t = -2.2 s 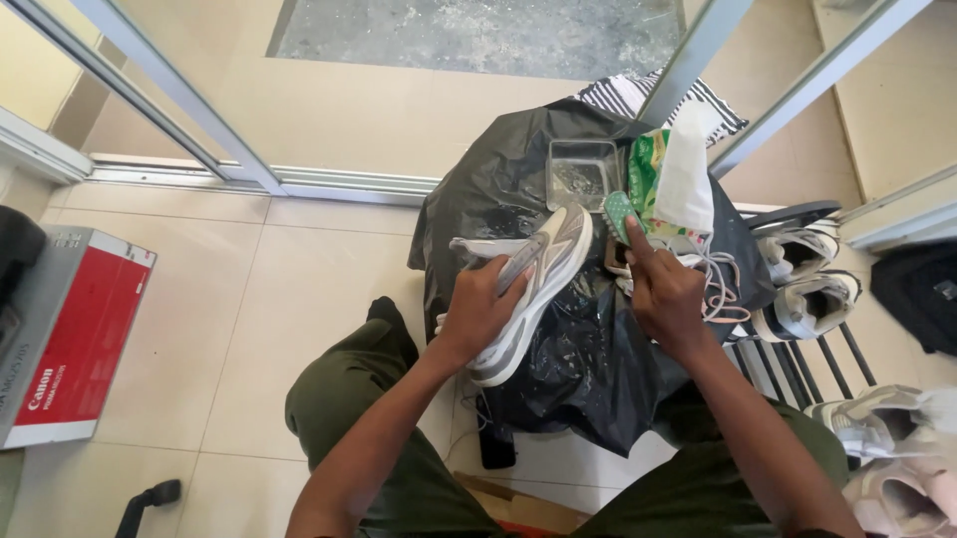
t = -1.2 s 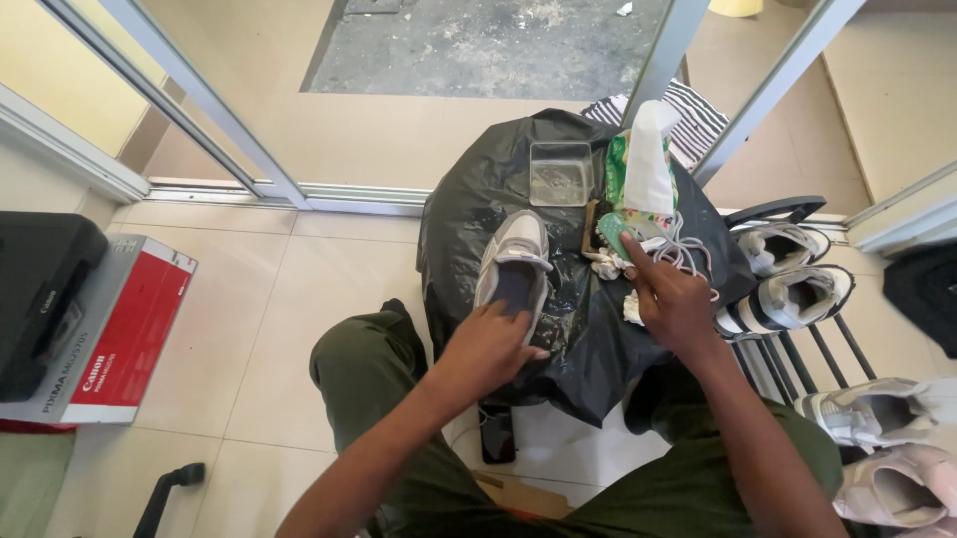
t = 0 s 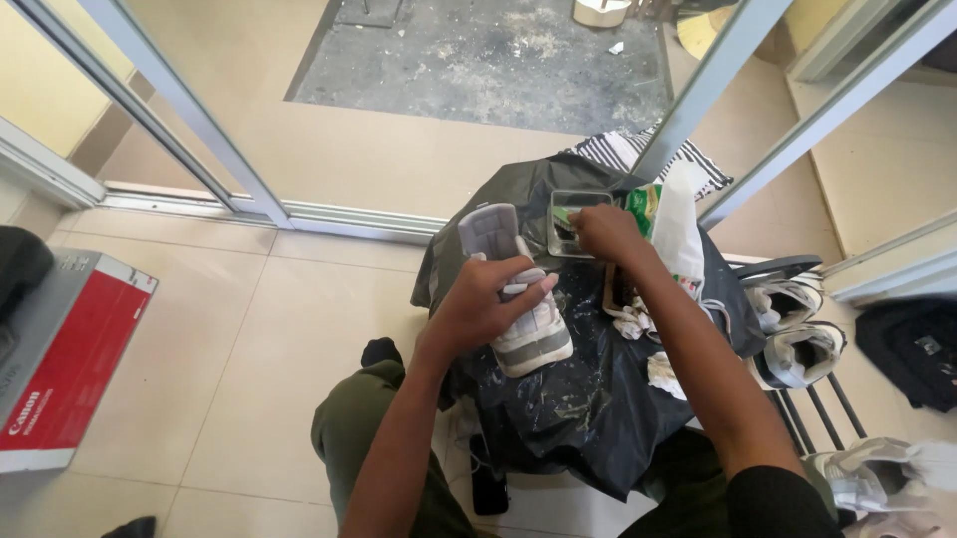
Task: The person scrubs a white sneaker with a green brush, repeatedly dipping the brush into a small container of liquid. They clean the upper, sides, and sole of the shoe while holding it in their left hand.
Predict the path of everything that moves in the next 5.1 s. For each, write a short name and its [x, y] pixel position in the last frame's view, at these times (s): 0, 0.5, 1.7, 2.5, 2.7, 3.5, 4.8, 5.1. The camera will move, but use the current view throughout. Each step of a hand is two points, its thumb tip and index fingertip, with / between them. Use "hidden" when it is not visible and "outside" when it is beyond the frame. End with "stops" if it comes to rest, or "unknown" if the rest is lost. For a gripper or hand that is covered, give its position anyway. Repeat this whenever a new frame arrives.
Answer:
white and grey sneaker: [516, 299] [524, 307] [531, 317] [538, 327] [538, 322] [536, 325] [525, 331] [527, 335]
green scrubbing brush: [568, 221] [585, 187] [616, 364] [612, 362] [565, 395] [557, 405] [570, 400] [603, 368]
left hand: [549, 278]/[536, 285] [562, 286]/[550, 296] [577, 297]/[563, 316] [593, 305]/[573, 337] [592, 313]/[572, 341] [592, 327]/[573, 354] [582, 313]/[568, 345] [570, 305]/[559, 336]
right hand: [579, 230]/[580, 236] [609, 215]/[591, 193] [628, 388]/[637, 361] [625, 379]/[631, 362] [585, 398]/[591, 389] [589, 420]/[586, 403] [590, 406]/[594, 398] [613, 378]/[622, 367]

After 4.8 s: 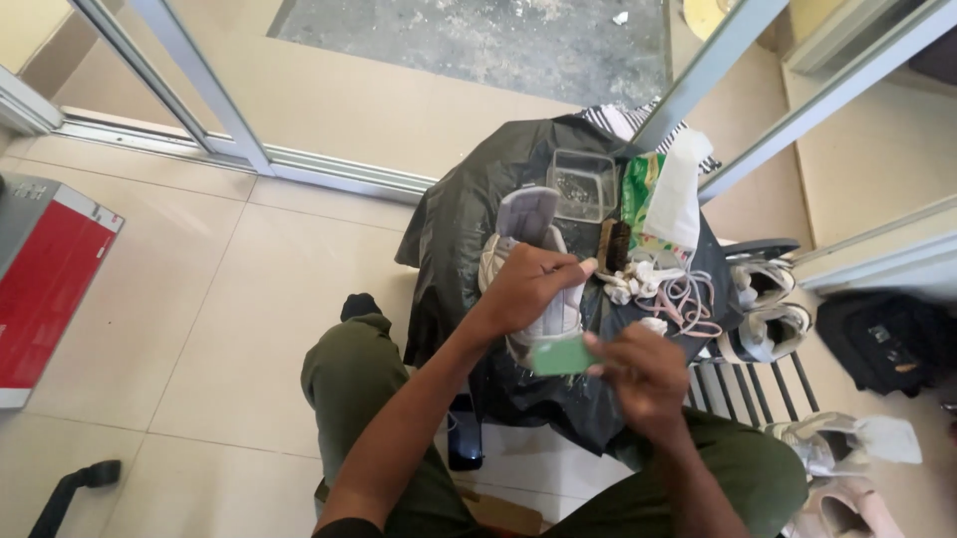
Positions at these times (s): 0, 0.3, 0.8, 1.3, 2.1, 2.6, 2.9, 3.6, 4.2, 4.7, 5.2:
green scrubbing brush: [567, 357] [602, 329] [561, 351] [595, 326] [598, 327] [585, 338] [601, 334] [596, 337] [613, 327] [562, 363] [572, 352]
left hand: [591, 269]/[573, 301] [579, 261]/[565, 291] [586, 270]/[564, 303] [578, 264]/[552, 296] [579, 262]/[555, 295] [581, 263]/[556, 294] [588, 264]/[563, 295] [578, 253]/[555, 286] stops
right hand: [586, 364]/[591, 356] [611, 338]/[620, 328] [578, 352]/[583, 344] [607, 333]/[613, 325] [613, 333]/[621, 323] [607, 347]/[612, 338] [616, 344]/[623, 334] [613, 341]/[621, 336] [626, 334]/[635, 329] [585, 365]/[591, 363] [599, 355]/[603, 347]

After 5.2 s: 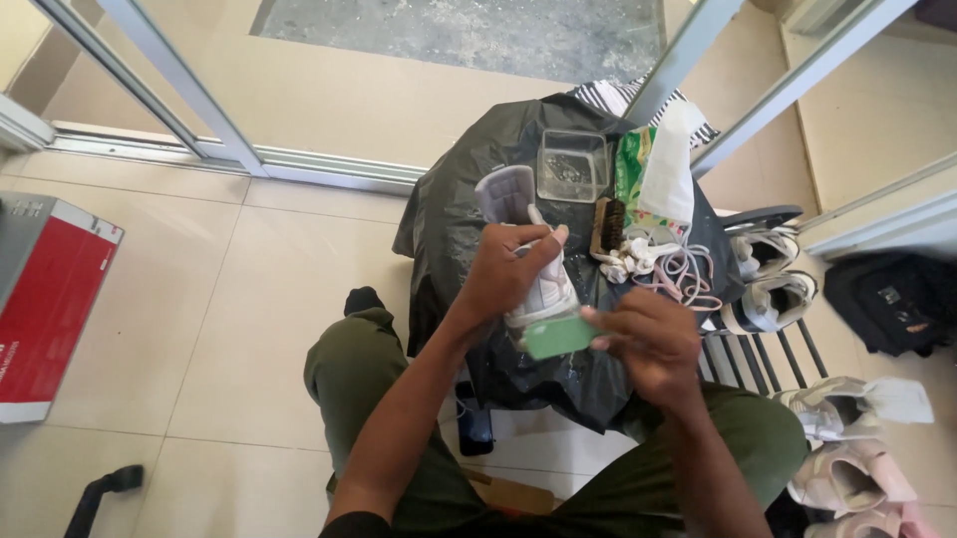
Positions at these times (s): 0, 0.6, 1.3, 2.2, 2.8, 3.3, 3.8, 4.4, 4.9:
white and grey sneaker: [531, 269] [517, 267] [516, 270] [530, 274] [521, 269] [544, 283] [548, 291] stops
green scrubbing brush: [562, 335] [587, 324] [598, 316] [551, 343] [593, 322] [552, 350] [599, 308] [560, 335] [575, 325]
left hand: [562, 232]/[547, 268] [551, 224]/[540, 262] [550, 226]/[539, 262] [569, 239]/[560, 271] [542, 223]/[534, 258] [565, 241]/[553, 274] [561, 243]/[551, 273] [573, 253]/[564, 283] [568, 253]/[553, 286]
right hand: [589, 336]/[593, 328] [601, 329]/[602, 321] [613, 325]/[619, 316] [581, 341]/[582, 336] [604, 326]/[604, 311] [573, 346]/[575, 334] [615, 310]/[616, 299] [578, 334]/[578, 321] [588, 325]/[590, 313]

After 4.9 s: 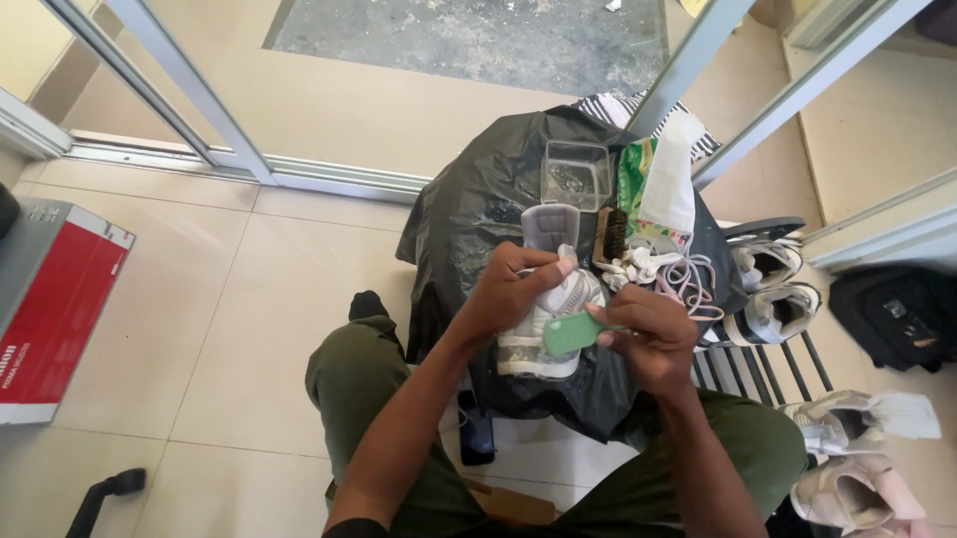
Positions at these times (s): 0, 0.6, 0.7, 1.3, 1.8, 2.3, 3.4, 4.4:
white and grey sneaker: [547, 299] [530, 287] [539, 291] [530, 284] [525, 278] [529, 281] [583, 273] [509, 177]
green scrubbing brush: [576, 332] [586, 329] [550, 355] [597, 331] [558, 348] [606, 324] [695, 296] [606, 171]
left hand: [570, 261]/[555, 293] [566, 251]/[548, 287] [576, 260]/[557, 296] [577, 251]/[553, 289] [575, 247]/[557, 282] [584, 246]/[563, 286] [599, 319]/[605, 239] [514, 180]/[503, 169]
right hand: [588, 332]/[591, 321] [604, 335]/[609, 325] [573, 352]/[576, 346] [615, 337]/[621, 331] [581, 347]/[586, 340] [630, 325]/[632, 321] [709, 313]/[728, 288] [605, 176]/[612, 167]

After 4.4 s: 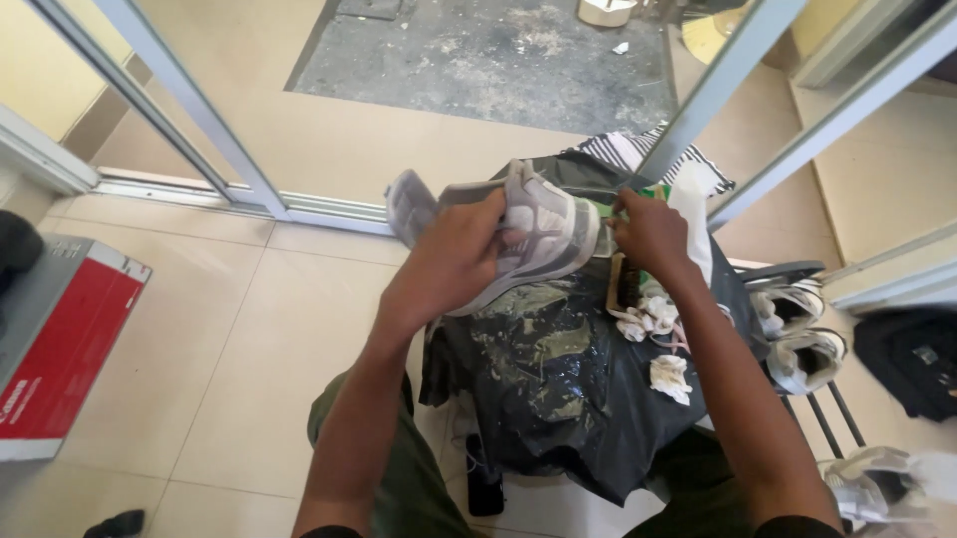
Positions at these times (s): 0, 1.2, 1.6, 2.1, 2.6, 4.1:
white and grey sneaker: [511, 239] [533, 274] [557, 287] [554, 296] [559, 290] [548, 276]
green scrubbing brush: [610, 218] [658, 279] [594, 306] [574, 323] [579, 327] [564, 366]
left hand: [517, 242]/[506, 231] [560, 225]/[540, 244] [582, 244]/[567, 256] [565, 219]/[557, 239] [575, 231]/[566, 249] [540, 209]/[549, 209]
right hand: [609, 222]/[615, 213] [690, 293]/[694, 287] [641, 307]/[625, 323] [616, 345]/[608, 338] [636, 329]/[613, 337] [601, 354]/[595, 367]

